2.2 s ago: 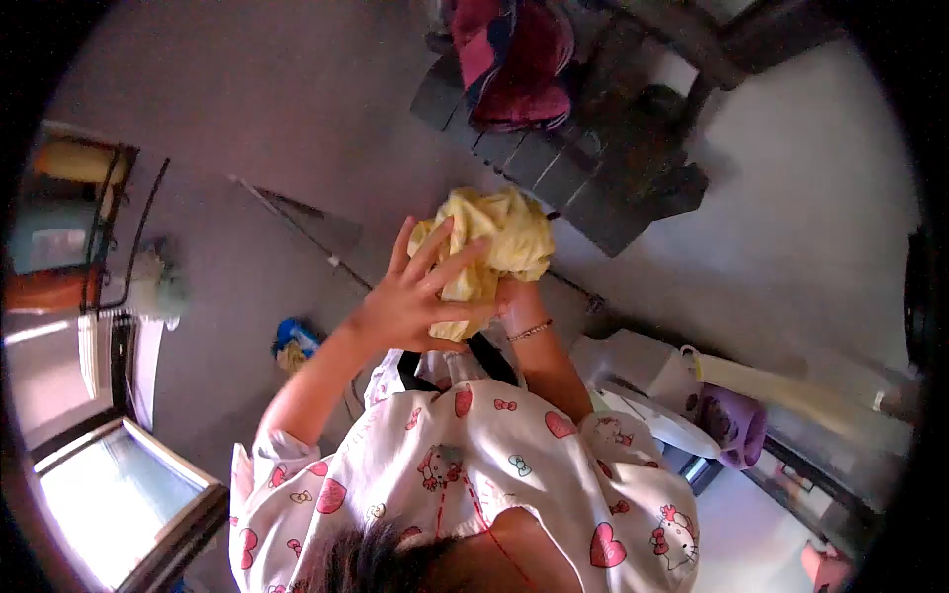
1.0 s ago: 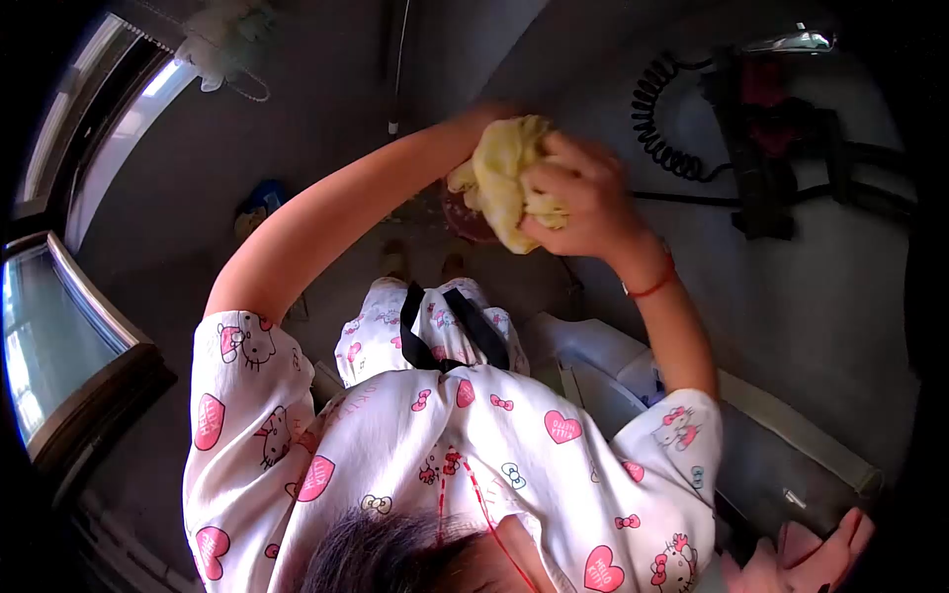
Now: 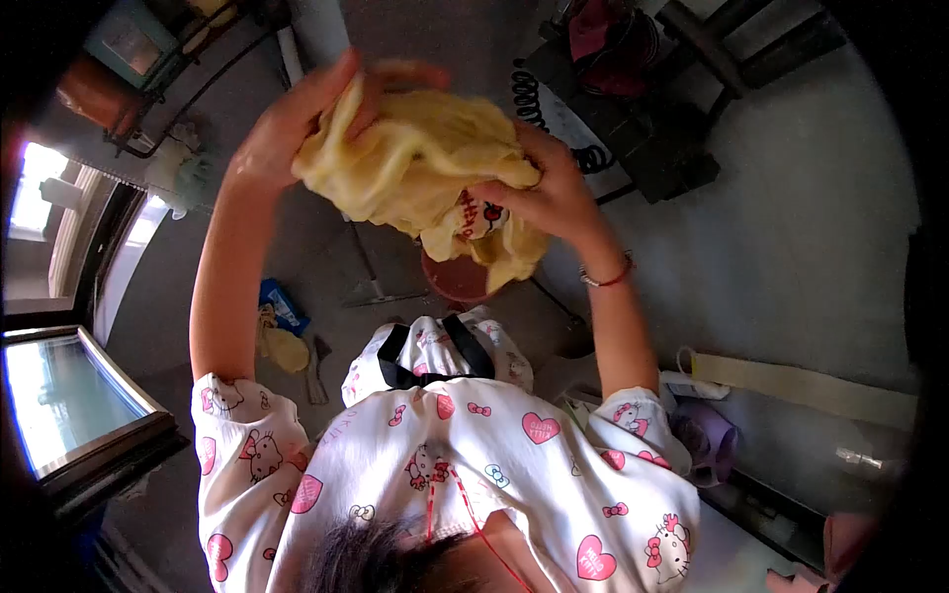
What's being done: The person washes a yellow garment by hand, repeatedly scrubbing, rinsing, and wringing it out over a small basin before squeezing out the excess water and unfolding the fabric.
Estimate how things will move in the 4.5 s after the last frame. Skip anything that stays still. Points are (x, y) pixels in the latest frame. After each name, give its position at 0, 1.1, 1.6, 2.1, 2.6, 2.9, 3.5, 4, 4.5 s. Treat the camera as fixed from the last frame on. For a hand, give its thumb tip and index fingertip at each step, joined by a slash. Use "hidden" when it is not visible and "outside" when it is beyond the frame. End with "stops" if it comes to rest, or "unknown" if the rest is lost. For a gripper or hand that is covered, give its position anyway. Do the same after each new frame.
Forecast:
yellow checkered garment with cartoon print: (430, 170) (474, 191) (449, 150) (481, 197) (462, 222) (456, 223) (446, 177) (447, 175) (362, 246)
left hand: (335, 40)/(389, 120) (437, 221)/(455, 169) (354, 255)/(381, 66) (488, 256)/(534, 212) (464, 224)/(475, 198) (456, 205)/(470, 195) (453, 160)/(458, 146) (453, 169)/(441, 145) (320, 150)/(420, 105)
right hand: (470, 197)/(477, 145) (514, 267)/(511, 106) (451, 161)/(457, 157) (517, 130)/(519, 119) (463, 246)/(463, 237) (444, 245)/(432, 238) (430, 217)/(437, 222) (484, 246)/(466, 241) (376, 216)/(385, 203)

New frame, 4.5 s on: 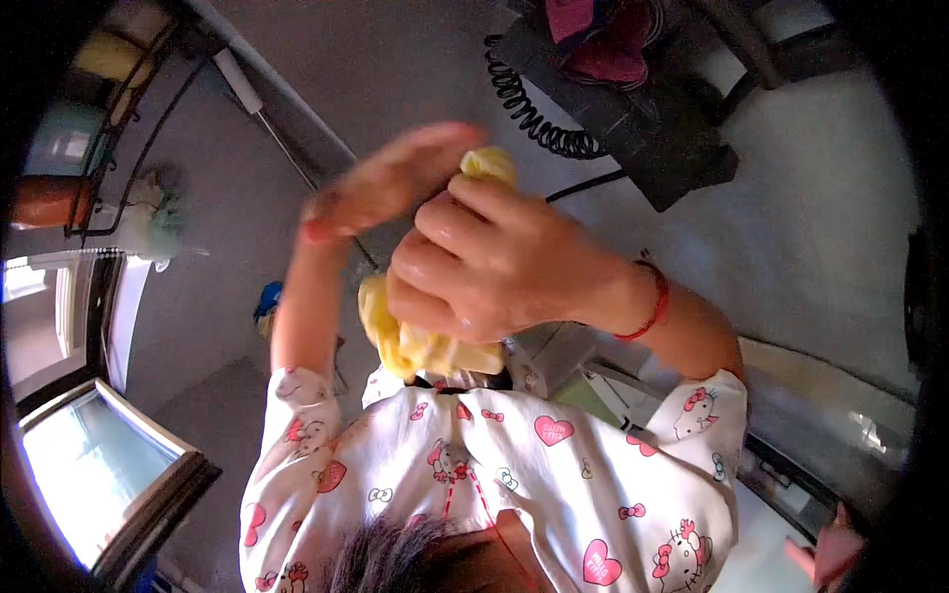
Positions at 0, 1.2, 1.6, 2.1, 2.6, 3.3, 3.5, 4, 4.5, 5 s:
yellow checkered garment with cartoon print: (423, 319) (505, 211) (549, 139) (463, 263) (480, 258) (472, 194) (527, 183) (499, 176) (514, 208) (472, 219)
left hand: (350, 219)/(445, 136) (517, 195)/(531, 184) (556, 189)/(570, 160) (479, 301)/(517, 201) (478, 316)/(490, 276) (498, 185)/(521, 155) (516, 190)/(529, 159) (471, 236)/(475, 174) (464, 218)/(481, 159) (471, 228)/(472, 180)
right hand: (427, 281)/(438, 273) (516, 283)/(510, 254) (579, 251)/(566, 186) (545, 238)/(564, 215) (493, 230)/(493, 217) (495, 188)/(504, 165) (507, 190)/(543, 157) (517, 176)/(533, 149) (506, 192)/(551, 122) (504, 274)/(523, 129)

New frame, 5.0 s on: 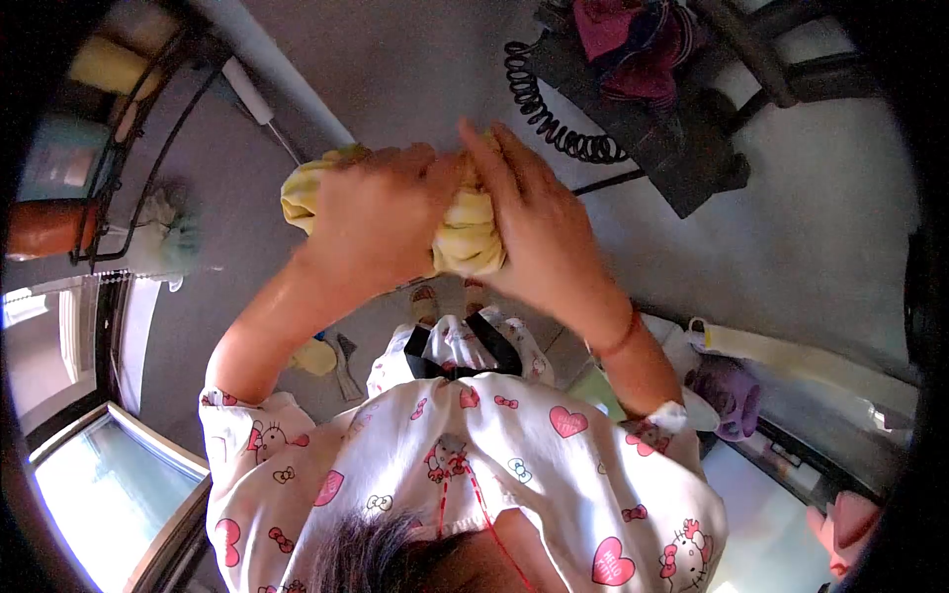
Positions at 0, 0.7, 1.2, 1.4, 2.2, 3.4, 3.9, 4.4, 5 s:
yellow checkered garment with cartoon print: (445, 219) (465, 192) (475, 215) (465, 216) (471, 288) (414, 195) (442, 189) (421, 259) (444, 273)
left hand: (446, 228)/(441, 185) (480, 172)/(487, 169) (491, 196)/(498, 203) (468, 201)/(486, 205) (521, 273)/(521, 228) (461, 250)/(472, 215) (480, 249)/(495, 211) (387, 185)/(412, 154) (456, 266)/(477, 209)
right hand: (481, 268)/(479, 135) (455, 247)/(450, 212) (508, 298)/(452, 268) (487, 297)/(463, 253) (498, 218)/(498, 208) (483, 246)/(488, 213) (494, 252)/(499, 215) (476, 253)/(467, 256) (562, 175)/(540, 173)

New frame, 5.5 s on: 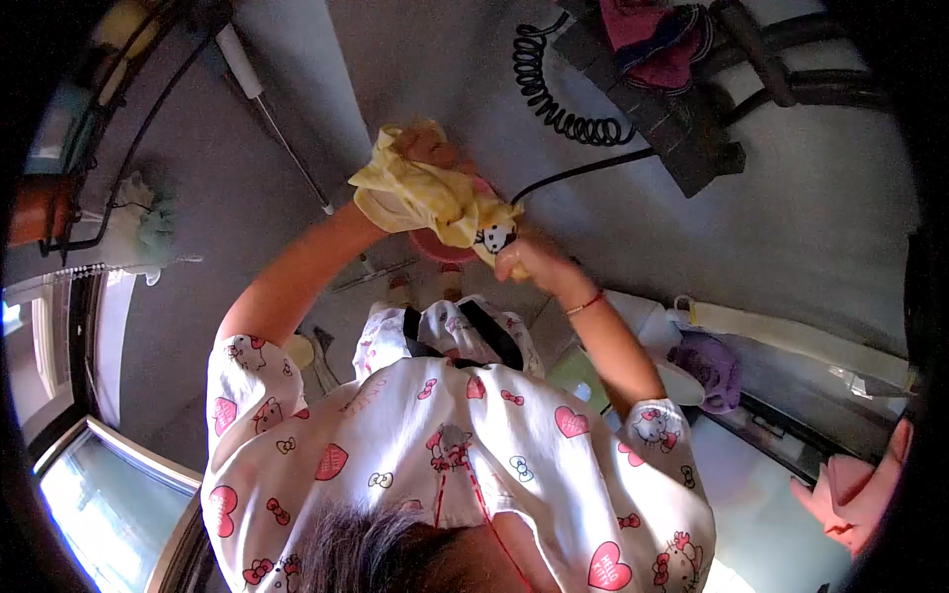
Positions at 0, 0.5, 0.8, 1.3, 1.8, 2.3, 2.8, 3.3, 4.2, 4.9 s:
yellow checkered garment with cartoon print: (434, 196) (498, 173) (461, 188) (457, 211) (469, 226) (485, 216) (468, 254) (502, 213) (497, 222) (500, 205)
left hand: (456, 195)/(470, 165) (517, 170)/(526, 155) (473, 207)/(485, 183) (426, 215)/(429, 192) (433, 242)/(461, 160) (462, 235)/(485, 222) (462, 215)/(486, 181) (478, 192)/(489, 166) (489, 228)/(475, 209) (495, 207)/(482, 171)
right hand: (497, 261)/(489, 245) (540, 269)/(504, 235) (532, 230)/(554, 183) (489, 233)/(509, 185) (502, 198)/(497, 180) (506, 180)/(495, 161) (465, 221)/(466, 200) (521, 205)/(525, 186) (486, 196)/(484, 192) (495, 200)/(504, 182)

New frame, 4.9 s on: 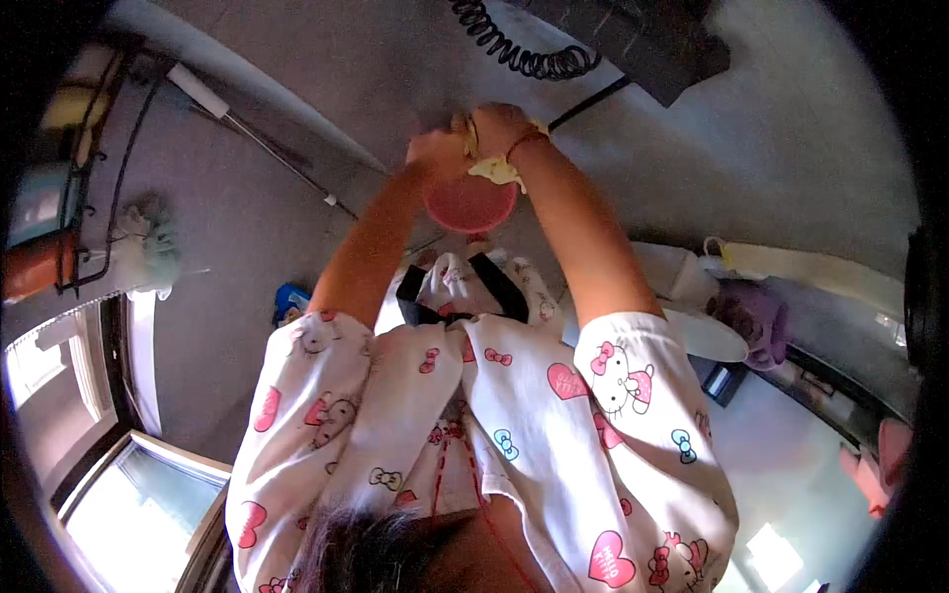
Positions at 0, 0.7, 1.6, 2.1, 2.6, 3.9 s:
yellow checkered garment with cartoon print: (482, 153) (442, 145) (432, 142) (419, 188) (343, 242) (123, 300)
left hand: (476, 156)/(455, 122) (440, 175)/(437, 118) (412, 168)/(395, 146) (408, 172)/(391, 128) (366, 262)/(336, 248) (102, 339)/(104, 322)
right hand: (474, 149)/(481, 130) (467, 149)/(475, 97) (413, 126)/(413, 115) (419, 171)/(407, 148) (344, 237)/(330, 218) (393, 218)/(383, 214)

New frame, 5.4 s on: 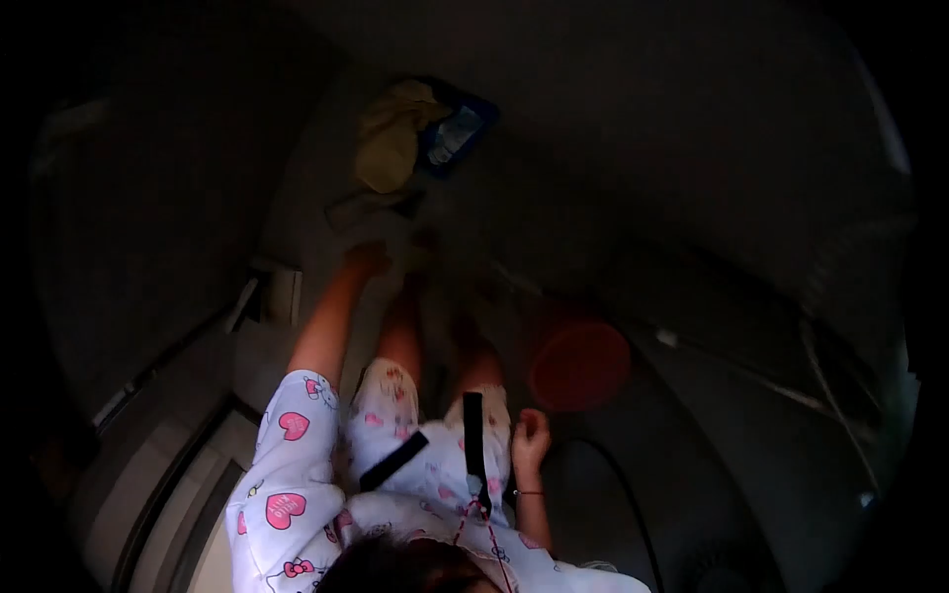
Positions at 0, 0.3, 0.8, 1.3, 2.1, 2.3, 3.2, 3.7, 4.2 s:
pale yellow garment: (393, 136) (393, 136) (339, 202) (589, 591) outside outside outside outside hidden
left hand: (382, 257)/(378, 245) (375, 165)/(374, 151) (265, 175)/(241, 162) outside unknown
right hand: (521, 423)/(521, 414) (456, 360)/(458, 345) (434, 498)/(444, 470) outside/(574, 586) unknown

